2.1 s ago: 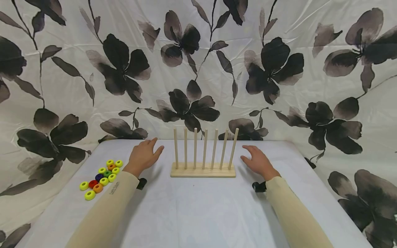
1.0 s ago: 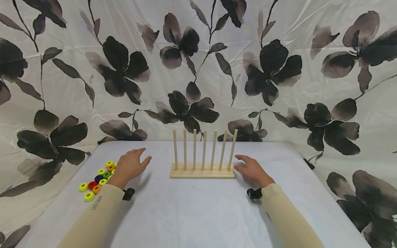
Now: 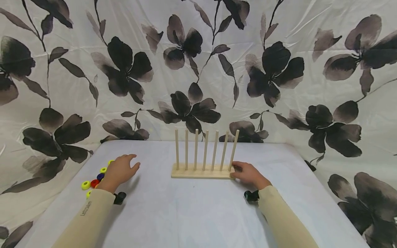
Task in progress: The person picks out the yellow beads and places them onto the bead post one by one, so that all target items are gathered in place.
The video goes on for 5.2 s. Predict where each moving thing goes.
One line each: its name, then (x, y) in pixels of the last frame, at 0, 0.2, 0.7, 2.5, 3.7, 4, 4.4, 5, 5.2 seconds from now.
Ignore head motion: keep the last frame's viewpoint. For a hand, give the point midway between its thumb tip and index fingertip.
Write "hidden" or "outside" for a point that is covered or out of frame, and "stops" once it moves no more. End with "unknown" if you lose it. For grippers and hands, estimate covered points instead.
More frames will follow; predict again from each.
yellow bead: hidden hidden hidden (122, 168) (143, 156) (148, 152) (154, 148) (164, 144) (168, 143)
left hand: (133, 159) (130, 161) (123, 165) (117, 169) (140, 155) (145, 152) (151, 148) (160, 144) (164, 143)

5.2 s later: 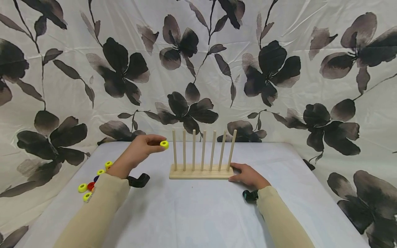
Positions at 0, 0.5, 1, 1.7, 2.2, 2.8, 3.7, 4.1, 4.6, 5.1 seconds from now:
yellow bead: (164, 144) (174, 140) (185, 135) (198, 130) (209, 128) (219, 127) (231, 127) (234, 127) (235, 129) (228, 169)
left hand: (160, 144) (170, 140) (180, 135) (194, 131) (205, 129) (215, 127) (226, 126) (229, 126) stops

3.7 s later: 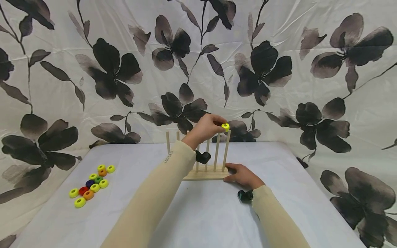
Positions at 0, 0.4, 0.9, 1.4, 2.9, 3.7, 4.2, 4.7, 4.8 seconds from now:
yellow bead: (225, 127) (228, 127) (230, 129) (223, 170) stops
left hand: (220, 126) (223, 126) (225, 128) (223, 126) (186, 124) (165, 130) (152, 134) (136, 137) (133, 137)

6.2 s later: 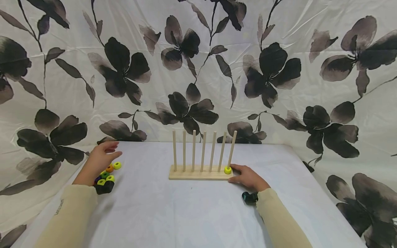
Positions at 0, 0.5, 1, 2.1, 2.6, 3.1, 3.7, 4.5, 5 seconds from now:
yellow bead: (110, 178) (110, 178) (110, 178) (110, 178) (113, 178) (116, 174) (124, 167) (140, 157) (151, 152)
left hand: (117, 146) (113, 158) (113, 167) (109, 176) (108, 177) (112, 173) (122, 166) (138, 155) (148, 151)

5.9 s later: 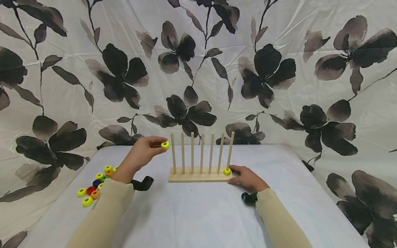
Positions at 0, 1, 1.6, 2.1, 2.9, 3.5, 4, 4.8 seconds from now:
yellow bead: (165, 145) (187, 138) (199, 135) (210, 133) (224, 129) (231, 128) (233, 129) (226, 167)
left hand: (162, 144) (183, 137) (194, 136) (206, 134) (219, 129) (225, 127) stops

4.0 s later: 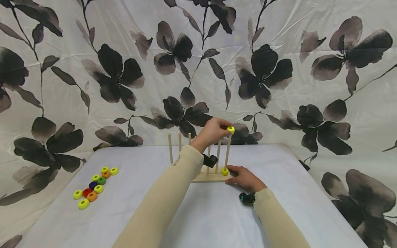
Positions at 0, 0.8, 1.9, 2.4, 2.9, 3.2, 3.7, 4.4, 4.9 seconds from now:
yellow bead: (231, 130) (225, 168) stops
left hand: (226, 130) (226, 130) (198, 124) (179, 125) (158, 127) (149, 131) (135, 140) (118, 154) (112, 164)

